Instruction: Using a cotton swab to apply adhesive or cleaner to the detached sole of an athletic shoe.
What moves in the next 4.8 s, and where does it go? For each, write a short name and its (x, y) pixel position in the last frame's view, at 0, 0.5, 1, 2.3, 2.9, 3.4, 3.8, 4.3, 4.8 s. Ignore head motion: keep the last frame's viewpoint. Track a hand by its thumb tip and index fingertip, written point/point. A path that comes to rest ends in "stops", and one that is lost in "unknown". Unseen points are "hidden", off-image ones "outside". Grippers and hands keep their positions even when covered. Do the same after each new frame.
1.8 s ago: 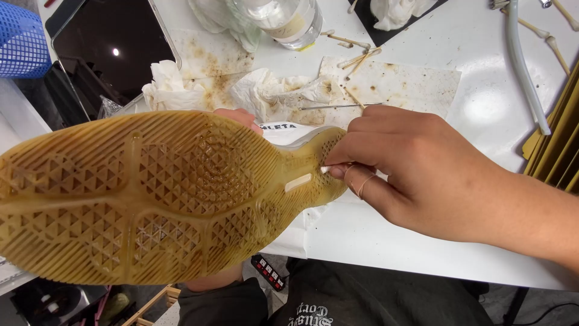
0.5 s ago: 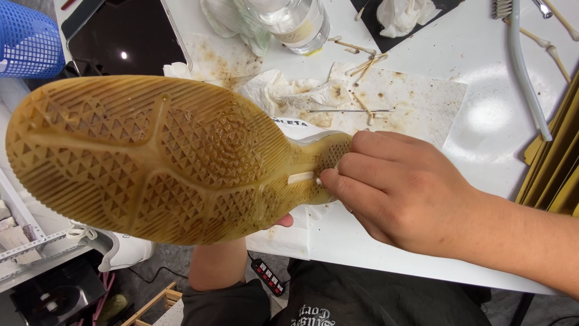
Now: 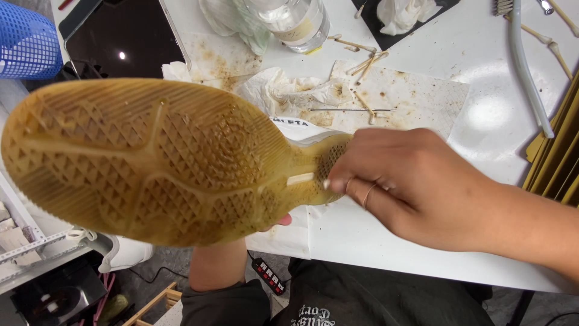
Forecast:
cotton swab: (327, 184) (324, 184) (331, 170) (317, 185) (312, 190) (313, 191) (321, 183) (321, 185) (302, 209)
right hand: (344, 191)/(339, 189) (338, 195)/(337, 182) (345, 182)/(344, 170) (341, 196)/(323, 178) (331, 192)/(316, 181) (333, 194)/(321, 182) (350, 195)/(331, 174) (343, 196)/(338, 188) (318, 217)/(308, 199)

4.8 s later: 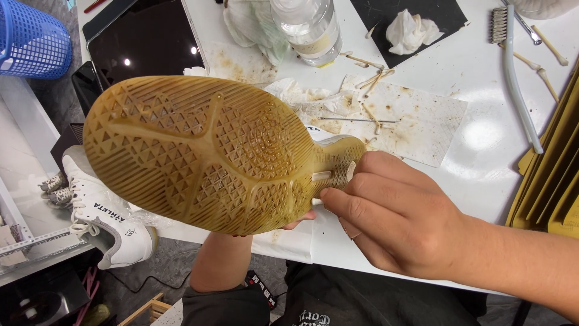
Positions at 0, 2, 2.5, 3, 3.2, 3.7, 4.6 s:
white sneaker with gum sole: hidden (220, 152) (210, 154) (209, 138) (211, 139) (210, 140) (217, 144)
cotton swab: (318, 201) (324, 206) (314, 213) (330, 192) (325, 197) (324, 198) (329, 196)
right hand: (332, 209)/(326, 191) (333, 213)/(331, 199) (327, 220)/(322, 208) (342, 200)/(341, 190) (335, 203)/(334, 191) (334, 205)/(333, 188) (349, 209)/(343, 198)

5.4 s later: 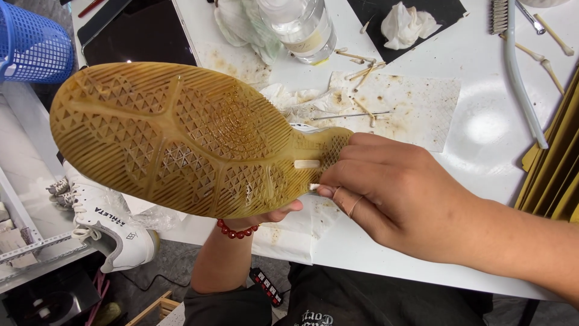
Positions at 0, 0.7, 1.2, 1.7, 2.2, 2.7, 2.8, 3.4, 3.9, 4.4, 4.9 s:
white sneaker with gum sole: (199, 142) (201, 140) (197, 132) (238, 132) (260, 132) (254, 131) (250, 133) (245, 137) (242, 141) (233, 136) (232, 133)
cotton swab: (317, 187) (319, 183) (314, 181) (315, 194) (287, 224) (293, 203) (292, 205) (290, 225) (295, 209) (293, 205) (292, 203)
left hand: (300, 198)/(287, 153) (298, 199)/(292, 152) (297, 195)/(289, 154) (290, 179)/(278, 158) (304, 203)/(295, 168) (303, 220)/(295, 170) (302, 222)/(290, 168) (307, 225)/(287, 183) (307, 222)/(304, 187) (308, 219)/(295, 186) (314, 206)/(301, 171)
right hand: (330, 196)/(329, 187) (334, 198)/(329, 183) (330, 192)/(330, 185) (335, 201)/(320, 181) (303, 222)/(289, 207) (310, 210)/(298, 196) (308, 210)/(297, 197) (301, 220)/(296, 210) (307, 207)/(301, 195) (304, 206)/(299, 196) (301, 203)/(298, 193)

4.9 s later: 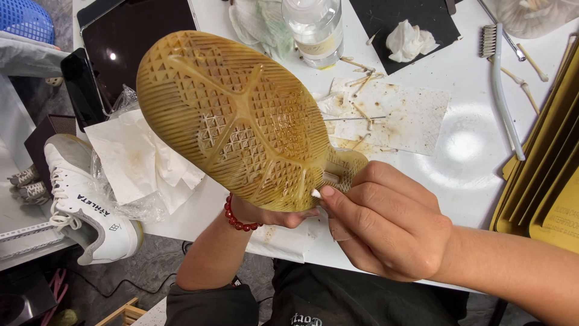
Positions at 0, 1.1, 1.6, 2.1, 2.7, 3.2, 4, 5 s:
white sneaker with gum sole: (246, 127) (248, 129) (241, 132) (234, 137) (235, 138) (235, 143) (227, 141) (219, 138)
cotton swab: (318, 195) (324, 194) (320, 193) (319, 202) (319, 193) (320, 193) (310, 206) (320, 179)
left hand: (318, 207)/(313, 170) (317, 206)/(319, 186) (313, 214)/(313, 185) (278, 161)/(300, 169) (314, 206)/(311, 196) (308, 221)/(310, 178) (284, 232)/(306, 191) (261, 221)/(274, 188)
right hand: (326, 196)/(328, 184) (330, 193)/(330, 185) (329, 196)/(329, 184) (329, 205)/(327, 185) (331, 201)/(328, 181) (331, 198)/(330, 181) (322, 210)/(317, 193) (329, 195)/(325, 176)

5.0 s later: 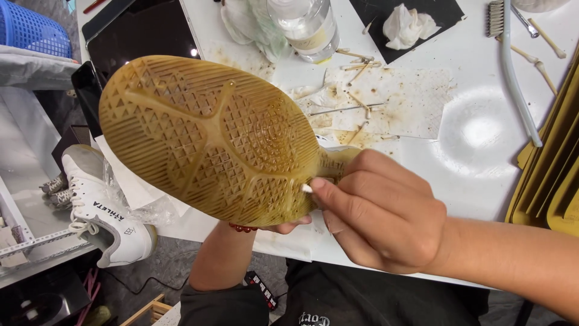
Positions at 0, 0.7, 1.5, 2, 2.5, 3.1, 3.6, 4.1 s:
white sneaker with gum sole: (223, 143) (231, 139) (233, 147) (234, 142) (230, 141) (238, 141) (239, 140) (232, 134)
cotton swab: (308, 189) (310, 195) (304, 218) (305, 219) (305, 223) (306, 226) (309, 220) (312, 217)
left hand: (269, 222)/(279, 190) (272, 221)/(279, 188) (282, 218)/(285, 184) (303, 220)/(304, 168) (307, 222)/(306, 173) (310, 223)/(302, 169) (314, 220)/(312, 175) (307, 217)/(300, 167)
right hand: (320, 205)/(311, 187) (318, 210)/(311, 195) (315, 224)/(312, 207) (318, 221)/(314, 206) (313, 227)/(310, 209) (317, 223)/(313, 209) (321, 222)/(319, 205) (320, 210)/(325, 204)

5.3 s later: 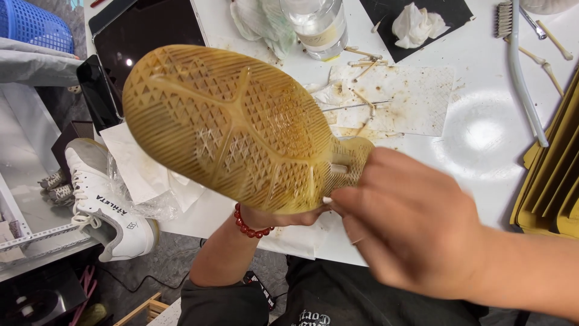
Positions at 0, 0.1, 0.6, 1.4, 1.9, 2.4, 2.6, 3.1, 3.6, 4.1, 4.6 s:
white sneaker with gum sole: (242, 132) (246, 128) (233, 120) (240, 137) (239, 126) (233, 130) (237, 137) (240, 152) (244, 138) (238, 135) (232, 129)
cotton swab: (328, 200) (327, 198) (324, 194) (333, 199) (346, 177) (325, 203) (328, 204) (341, 206) (337, 191) (340, 195) (345, 184)
left hand: (336, 197)/(332, 169) (334, 191)/(330, 159) (317, 196)/(307, 147) (338, 195)/(342, 160) (324, 200)/(318, 157) (331, 195)/(329, 178) (329, 201)/(327, 179) (344, 207)/(349, 161) (344, 206)/(350, 163) (335, 189)/(339, 159) (312, 197)/(306, 171)
right hand: (346, 207)/(341, 196) (346, 201)/(341, 188) (343, 204)/(333, 184) (347, 211)/(345, 198) (355, 186)/(360, 174) (340, 214)/(335, 197) (355, 216)/(342, 190) (361, 216)/(356, 218) (383, 215)/(350, 190) (352, 195)/(349, 202) (355, 197)/(355, 185)

